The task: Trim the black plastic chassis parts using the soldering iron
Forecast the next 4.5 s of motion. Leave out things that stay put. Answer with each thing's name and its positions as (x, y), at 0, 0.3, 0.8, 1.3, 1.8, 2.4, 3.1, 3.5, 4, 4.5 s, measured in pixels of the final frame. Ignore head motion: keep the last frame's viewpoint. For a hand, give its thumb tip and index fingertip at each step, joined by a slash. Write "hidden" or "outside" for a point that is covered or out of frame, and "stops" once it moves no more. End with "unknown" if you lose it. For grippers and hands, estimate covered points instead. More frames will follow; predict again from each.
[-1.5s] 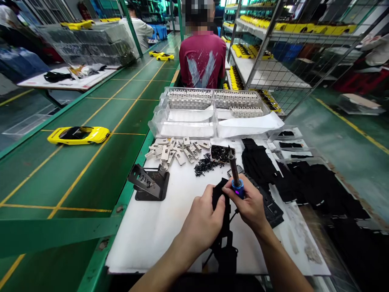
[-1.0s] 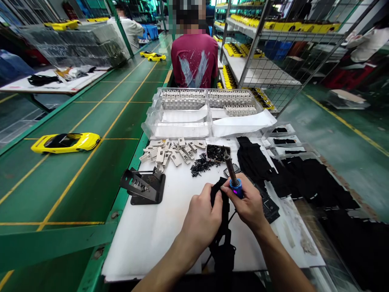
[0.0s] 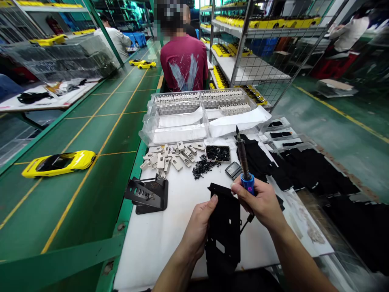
blue-handled soldering iron: (246, 174) (249, 176) (227, 196) (222, 197) (224, 198) (227, 199) (217, 149) (230, 142) (245, 161) (240, 164)
black plastic chassis: (223, 231) (217, 229) (181, 232) (179, 236) (185, 237) (187, 241) (197, 220) (199, 220) (219, 217) (222, 223)
left hand: (217, 196)/(230, 209) (213, 192)/(217, 208) (187, 206)/(186, 227) (187, 210)/(184, 235) (195, 227)/(190, 243) (198, 236)/(193, 249) (195, 201)/(194, 194) (199, 197)/(196, 187) (222, 193)/(211, 170) (222, 197)/(214, 174)
right hand: (234, 186)/(236, 192) (239, 182)/(239, 188) (225, 195)/(236, 206) (221, 193)/(233, 204) (222, 194)/(236, 204) (224, 193)/(238, 204) (218, 155)/(218, 155) (219, 148)/(219, 151) (228, 172)/(227, 177) (226, 173)/(226, 176)

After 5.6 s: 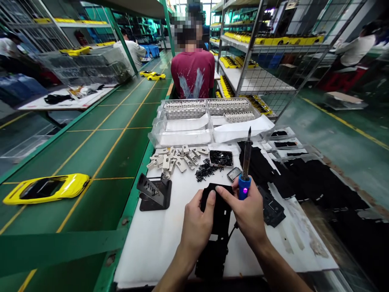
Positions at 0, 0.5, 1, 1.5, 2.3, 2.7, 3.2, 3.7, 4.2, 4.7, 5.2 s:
blue-handled soldering iron: (245, 178) (232, 184) (237, 185) (218, 191) (217, 192) (217, 193) (216, 193) (199, 157) (209, 157) (227, 180) (235, 175)
black plastic chassis: (217, 230) (216, 233) (199, 227) (172, 234) (169, 237) (169, 238) (168, 237) (194, 231) (194, 230) (215, 221) (219, 218)
beige plastic insert: hidden hidden hidden hidden hidden hidden hidden hidden (197, 162) (212, 183) (218, 183)
left hand: (216, 195)/(217, 200) (211, 197)/(215, 204) (193, 189)/(198, 202) (192, 208)/(180, 224) (187, 218)/(179, 228) (186, 216)/(180, 229) (187, 215)/(180, 230) (189, 199)/(194, 200) (191, 204)/(190, 199) (208, 185)/(211, 184) (217, 189)/(213, 182)
right hand: (219, 187)/(234, 188) (215, 193)/(226, 194) (229, 188)/(239, 201) (218, 188)/(227, 195) (217, 189)/(226, 196) (218, 190)/(226, 197) (216, 189)/(223, 196) (198, 163)/(200, 165) (201, 163)/(203, 164) (216, 187)/(218, 188) (221, 182)/(229, 184)

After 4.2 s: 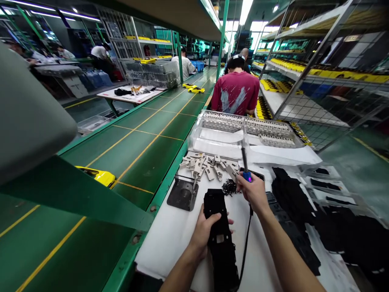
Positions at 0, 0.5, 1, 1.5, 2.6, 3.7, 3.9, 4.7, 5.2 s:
blue-handled soldering iron: (246, 171) (269, 200) (277, 197) (285, 200) (281, 202) (293, 207) (292, 208) (278, 203) (275, 203)
black plastic chassis: (220, 238) (248, 238) (253, 236) (253, 236) (260, 238) (258, 236) (258, 236) (256, 237) (248, 234)
beige plastic insert: (232, 172) (251, 197) (255, 200) (264, 201) (262, 208) (265, 207) (264, 206) (258, 204) (254, 208)
left hand: (222, 211)/(219, 206) (246, 199)/(245, 199) (256, 206)/(248, 197) (244, 198)/(254, 203) (258, 199)/(263, 195) (247, 194)/(259, 194) (249, 197)/(265, 198) (251, 198)/(260, 198) (243, 201)/(250, 198)
right hand: (237, 175)/(237, 176) (256, 203)/(255, 205) (260, 200)/(266, 205) (267, 200)/(273, 206) (263, 207)/(269, 215) (269, 208)/(274, 215) (268, 208)/(272, 214) (259, 206)/(266, 214) (257, 205)/(262, 212)

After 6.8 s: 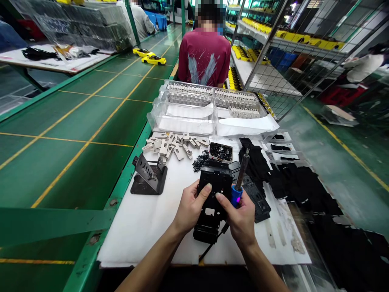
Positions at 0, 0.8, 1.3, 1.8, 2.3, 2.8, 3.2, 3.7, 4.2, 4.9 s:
blue-handled soldering iron: (238, 187) (271, 196) (273, 199) (275, 203) (277, 206) (273, 204) (274, 203) (273, 206) (258, 206) (255, 204)
black plastic chassis: (211, 204) (189, 217) (200, 216) (203, 214) (198, 208) stops
left hand: (212, 185)/(217, 185) (206, 195)/(196, 205) (216, 200)/(201, 207) (219, 203)/(206, 209) (217, 197)/(199, 201) (217, 199)/(202, 204) (217, 200)/(201, 204) (217, 193)/(200, 203) (219, 192)/(198, 196) (220, 193)/(199, 200)
right hand: (220, 194)/(223, 189) (284, 199)/(280, 197) unknown

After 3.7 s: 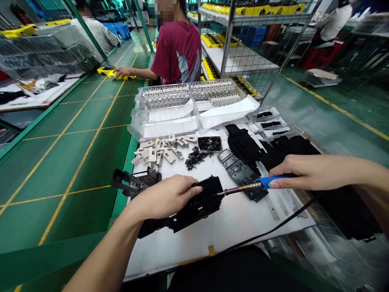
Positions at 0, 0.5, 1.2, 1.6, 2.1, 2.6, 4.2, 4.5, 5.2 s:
blue-handled soldering iron: (260, 183) (246, 188) (242, 187) (243, 186) (243, 186) (244, 186) (284, 177) (288, 174) (219, 158)
black plastic chassis: (185, 207) (184, 205) (185, 206) (185, 206) (185, 205) (186, 208) hidden outside outside
black plastic chassis: (241, 174) (241, 174) (241, 174) (241, 174) (241, 174) (241, 174) (246, 176) (238, 189) (188, 215)
right hand: (271, 186)/(290, 192) (257, 194)/(268, 197) (253, 193)/(269, 195) (252, 192)/(269, 195) (254, 190)/(271, 193) (254, 190)/(273, 193) (262, 183)/(276, 193) (262, 185)/(278, 192) (216, 164)/(215, 161)

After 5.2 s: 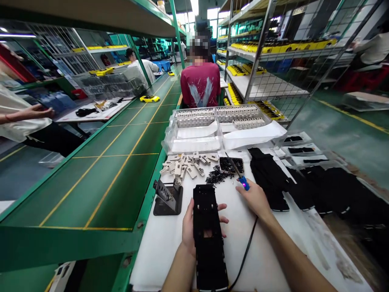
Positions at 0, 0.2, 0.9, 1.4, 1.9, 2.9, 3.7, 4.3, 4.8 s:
blue-handled soldering iron: (242, 179) (236, 176) (243, 174) (245, 190) (248, 192) (260, 195) (246, 191) (242, 192) (247, 193)
black plastic chassis: (208, 234) (210, 232) (221, 232) (231, 235) (234, 233) (242, 236) (236, 228) (234, 239) (238, 242)
left hand: (196, 198)/(223, 203) (197, 197)/(225, 205) (207, 195)/(235, 209) (220, 197)/(236, 200) (218, 197)/(238, 198) (225, 200)/(242, 200) (220, 200)/(228, 192) (240, 213)/(237, 195) (239, 204)/(238, 206)
right hand: (239, 185)/(238, 182) (235, 183)/(235, 181) (234, 183)/(236, 184) (238, 196)/(238, 199) (242, 198)/(241, 200) (249, 203)/(253, 203) (241, 196)/(242, 200) (238, 197)/(237, 202) (240, 197)/(240, 199)

